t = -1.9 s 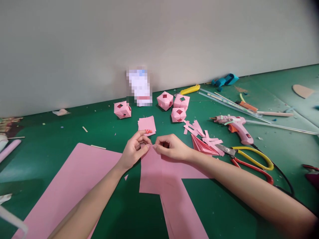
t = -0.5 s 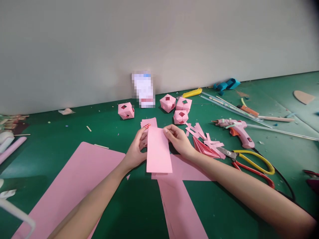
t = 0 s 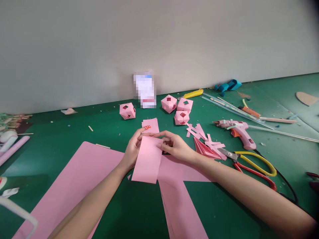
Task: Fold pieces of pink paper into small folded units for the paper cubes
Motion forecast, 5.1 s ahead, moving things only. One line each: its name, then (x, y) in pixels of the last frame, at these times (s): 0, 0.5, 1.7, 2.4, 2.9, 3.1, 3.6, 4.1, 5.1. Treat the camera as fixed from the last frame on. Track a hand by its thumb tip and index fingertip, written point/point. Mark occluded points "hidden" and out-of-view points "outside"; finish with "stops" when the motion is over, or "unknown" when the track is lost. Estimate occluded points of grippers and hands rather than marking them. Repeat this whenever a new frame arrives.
pink paper strip: (148, 159) (151, 153) (160, 162) (164, 156) (157, 152) (157, 157) (156, 156) (158, 157) (157, 160)
left hand: (153, 142)/(148, 129) (150, 138)/(146, 127) (148, 134)/(148, 132) (153, 142)/(144, 125) (151, 138)/(151, 136) (149, 137)/(150, 135) (153, 140)/(148, 132) (153, 142)/(149, 133) (160, 150)/(156, 136)
right hand: (158, 145)/(154, 138) (158, 144)/(154, 138) (157, 149)/(156, 141) (161, 134)/(164, 139) (162, 136)/(158, 134) (164, 137)/(157, 137) (165, 136)/(157, 135) (158, 141)/(159, 142) (159, 137)/(161, 142)

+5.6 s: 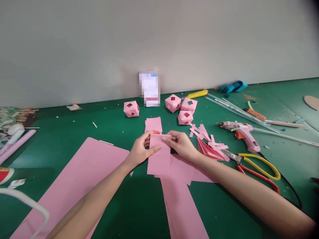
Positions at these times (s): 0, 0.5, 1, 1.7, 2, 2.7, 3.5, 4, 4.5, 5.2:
pink paper strip: (159, 155) (161, 160) (162, 165) (156, 157) (156, 153) (162, 167) (152, 155) (151, 162) (147, 177) (154, 158)
left hand: (163, 147)/(158, 135) (162, 145)/(157, 135) (162, 144)/(156, 134) (154, 136)/(150, 131) (152, 134)/(148, 129) (156, 145)/(156, 136) (154, 138)/(150, 127) (159, 147)/(155, 128) (156, 161)/(161, 139) (156, 142)/(148, 130)
right hand: (161, 139)/(166, 144) (162, 140)/(162, 143) (164, 146)/(163, 147) (169, 140)/(171, 141) (166, 134)/(167, 137) (165, 148)/(167, 149) (162, 138)/(162, 138) (154, 166)/(154, 142) (158, 162)/(159, 149) (175, 146)/(172, 144)

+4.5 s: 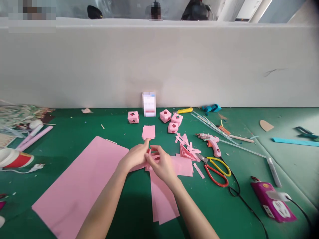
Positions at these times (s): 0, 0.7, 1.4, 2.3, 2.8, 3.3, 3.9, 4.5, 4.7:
pink paper strip: (141, 165) (146, 152) (146, 153) (144, 150) (132, 152) stops
small pink paper square: hidden hidden hidden hidden (155, 153) (157, 153) (161, 147) (161, 152) (160, 153)
left hand: (147, 156)/(153, 142) (149, 144)/(144, 134) (151, 144)/(144, 135) (145, 142)/(139, 135) (145, 142)/(140, 136) (145, 143)/(141, 136) (155, 141)/(157, 138) (161, 151)/(159, 143) (159, 150)/(157, 142)
right hand: (149, 155)/(150, 148) (163, 148)/(161, 146) (163, 151)/(161, 147) (161, 152)/(161, 145) (162, 153)/(161, 146) (164, 152)/(163, 147) (168, 146)/(169, 141) (161, 149)/(160, 151) (162, 148)/(161, 152)

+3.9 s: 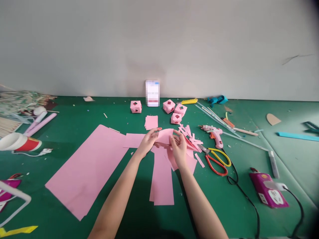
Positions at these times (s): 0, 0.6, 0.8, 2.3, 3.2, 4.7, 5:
small pink paper square: (164, 137) (164, 141) (163, 143) (160, 141) (158, 144) (191, 145) (189, 145)
left hand: (158, 130)/(161, 128) (164, 141)/(162, 133) (163, 140)/(160, 132) (157, 135)/(151, 128) (149, 129)/(144, 121) unknown
right hand: (171, 136)/(172, 131) (164, 138)/(164, 141) (165, 138)/(164, 141) (169, 136)/(168, 140) (167, 138)/(166, 145) (192, 148)/(199, 151) (192, 148)/(199, 151)

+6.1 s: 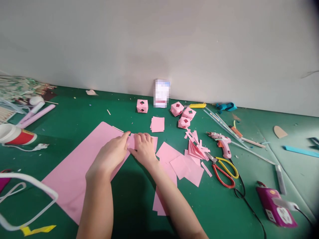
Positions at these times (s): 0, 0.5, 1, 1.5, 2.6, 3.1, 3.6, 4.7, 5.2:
pink paper strip: (140, 142) (144, 131) (143, 136) (141, 138) (149, 140) (148, 140) (150, 140) (152, 141) (153, 141)
left hand: (126, 142)/(129, 134) (141, 134)/(135, 117) (138, 129)/(134, 116) (140, 128)/(136, 117) (150, 133)/(147, 122) (150, 134)/(146, 122) (151, 134)/(149, 123) (151, 135)/(149, 125) (151, 136)/(148, 125)
right hand: (129, 149)/(133, 135) (152, 130)/(151, 134) (160, 127)/(158, 128) (150, 135)/(149, 132) (155, 133)/(155, 135) (155, 133)/(155, 135) (158, 130)/(158, 134) (163, 128)/(163, 130) (164, 129)/(165, 130)

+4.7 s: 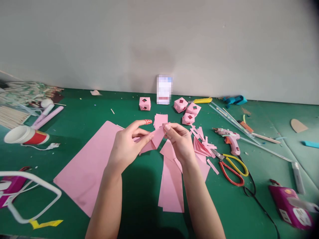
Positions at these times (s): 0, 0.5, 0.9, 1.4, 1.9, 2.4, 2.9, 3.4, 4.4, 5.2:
right hand: (165, 126)/(165, 127) (166, 126)/(167, 128) (167, 127)/(169, 130) (173, 121)/(169, 126) (169, 123)/(167, 127) (163, 127)/(163, 130) (164, 125)/(166, 132) (160, 129)/(162, 133) (158, 130)/(158, 134) (150, 137)/(150, 142)

